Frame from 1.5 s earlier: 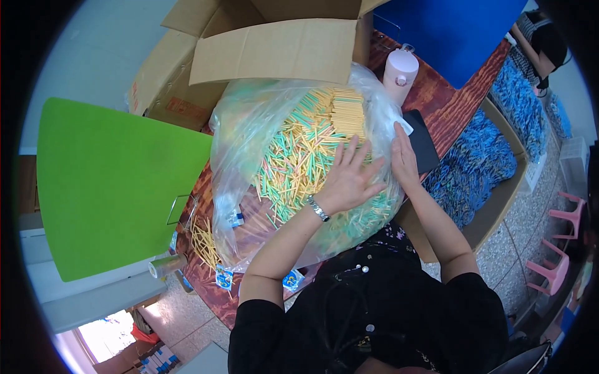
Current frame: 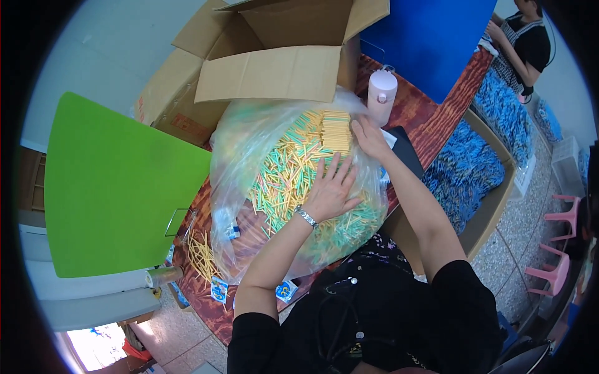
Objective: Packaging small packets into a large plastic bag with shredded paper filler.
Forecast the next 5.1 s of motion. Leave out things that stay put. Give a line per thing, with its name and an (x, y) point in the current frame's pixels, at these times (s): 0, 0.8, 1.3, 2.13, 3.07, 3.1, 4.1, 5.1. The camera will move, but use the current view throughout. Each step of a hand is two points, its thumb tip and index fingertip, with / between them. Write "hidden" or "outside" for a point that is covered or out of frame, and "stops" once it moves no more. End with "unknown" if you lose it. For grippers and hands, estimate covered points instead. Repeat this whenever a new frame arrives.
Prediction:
pale pink water bottle: (381, 96) (395, 97) (369, 103) (365, 105) (366, 110) (366, 110) (370, 102) (357, 110)
left hand: (361, 200)/(353, 167) (376, 175)/(365, 149) (324, 140)/(316, 131) (332, 168)/(326, 152) (370, 191)/(369, 191) (371, 190)/(371, 190) (370, 193)/(388, 177) (383, 198)/(395, 180)
right hand: (352, 128)/(356, 115) (378, 111)/(395, 84) (355, 118)/(371, 94) (356, 124)/(373, 92) (380, 131)/(382, 115) (376, 126)/(381, 107) (362, 116)/(377, 87) (357, 115)/(375, 88)

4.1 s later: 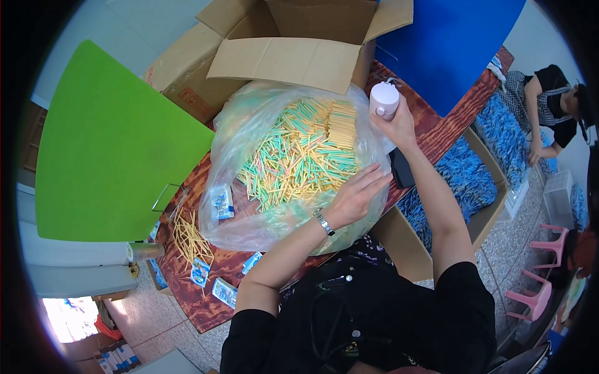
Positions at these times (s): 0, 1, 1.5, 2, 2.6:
pale pink water bottle: (384, 103) (372, 107) (357, 131) stops
large clear plastic bag of colorful sticks: (298, 168) (292, 172) (275, 193) stops
stack of blue and white packets: (252, 263) (252, 263) (252, 263) (266, 266) (245, 280)
left hand: (370, 189)/(391, 175) (382, 197)/(397, 181) (328, 236)/(321, 221) (266, 266)/(252, 266) (244, 279)/(241, 269)
right hand: (372, 116)/(391, 91) (368, 115)/(389, 92) (393, 112)/(404, 93) (282, 268)/(272, 254) (261, 285)/(249, 260)

